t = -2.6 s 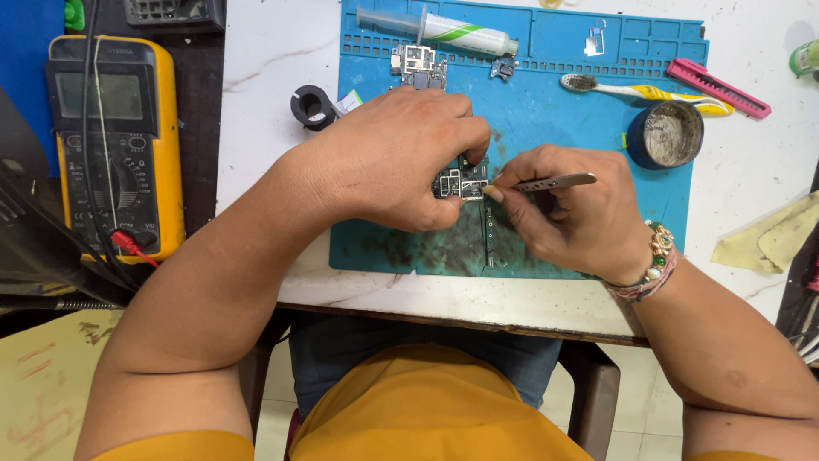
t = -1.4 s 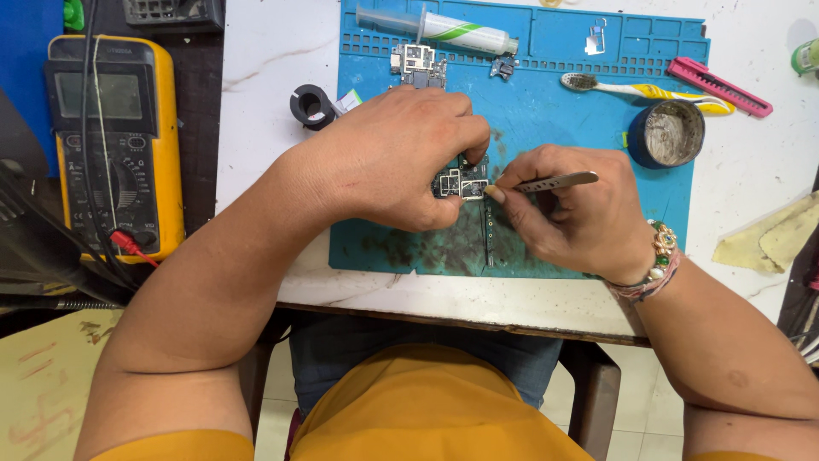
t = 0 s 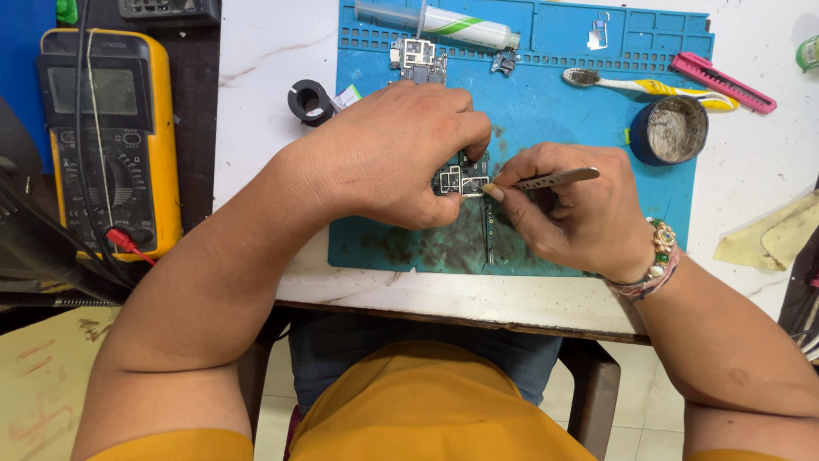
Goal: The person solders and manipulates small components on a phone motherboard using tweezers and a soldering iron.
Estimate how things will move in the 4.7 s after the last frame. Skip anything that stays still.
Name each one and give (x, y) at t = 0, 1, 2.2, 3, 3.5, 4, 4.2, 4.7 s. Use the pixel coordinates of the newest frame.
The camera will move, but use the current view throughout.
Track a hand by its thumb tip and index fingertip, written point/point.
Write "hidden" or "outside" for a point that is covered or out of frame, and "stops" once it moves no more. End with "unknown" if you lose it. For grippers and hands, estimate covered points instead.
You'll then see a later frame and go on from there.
metal tweezers: (549, 181) (548, 186) (551, 177) (580, 144) (568, 151) (583, 143) (594, 134) (594, 136)
left hand: (449, 201)/(466, 154) (449, 201)/(466, 154) (450, 202)/(467, 156) (464, 174)/(468, 120) unknown
right hand: (497, 189)/(510, 182) (500, 190)/(507, 185) (502, 186)/(509, 178) (519, 161)/(530, 159) (507, 168)/(521, 166) (520, 161)/(532, 159) (529, 151)/(540, 153) (528, 152)/(540, 153)

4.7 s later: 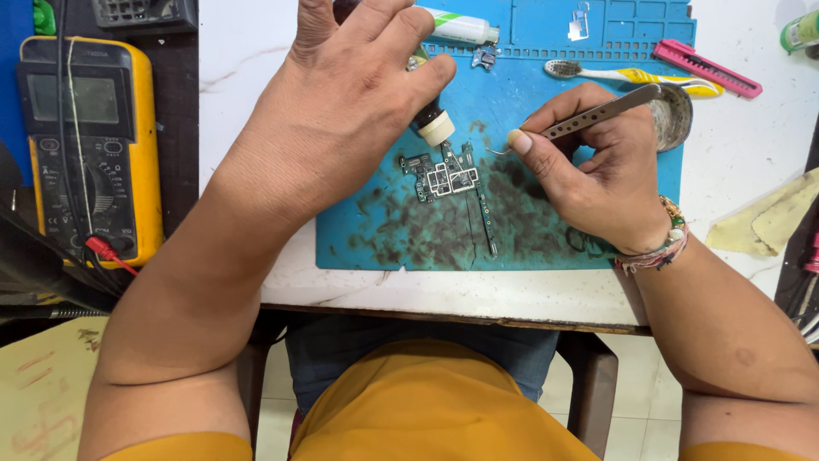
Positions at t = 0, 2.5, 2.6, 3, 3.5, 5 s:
metal tweezers: (585, 119) (532, 162) (528, 165) (531, 163) (527, 160) (533, 164)
dark bottle with white nozzle cap: (412, 92) hidden hidden hidden hidden (279, 4)
right hand: (517, 138)/(529, 139) (483, 175)/(493, 167) (481, 177)/(489, 170) (484, 177)/(491, 171) stops

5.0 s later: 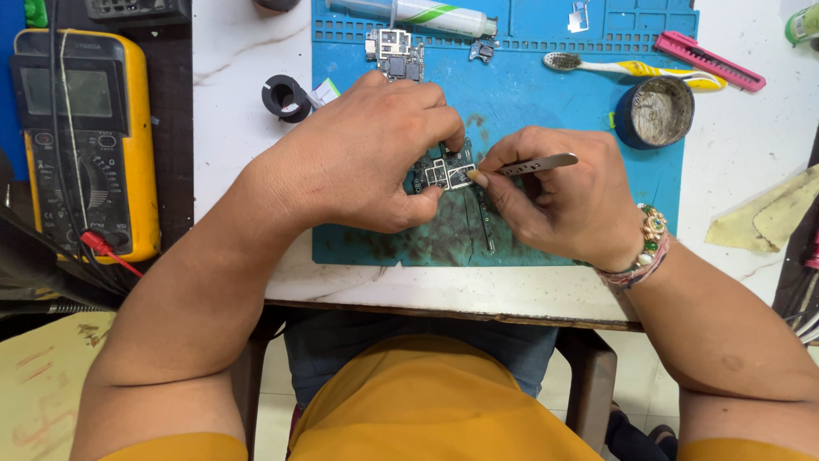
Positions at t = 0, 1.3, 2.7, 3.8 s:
metal tweezers: (531, 165) (536, 167) (527, 182) (524, 184)

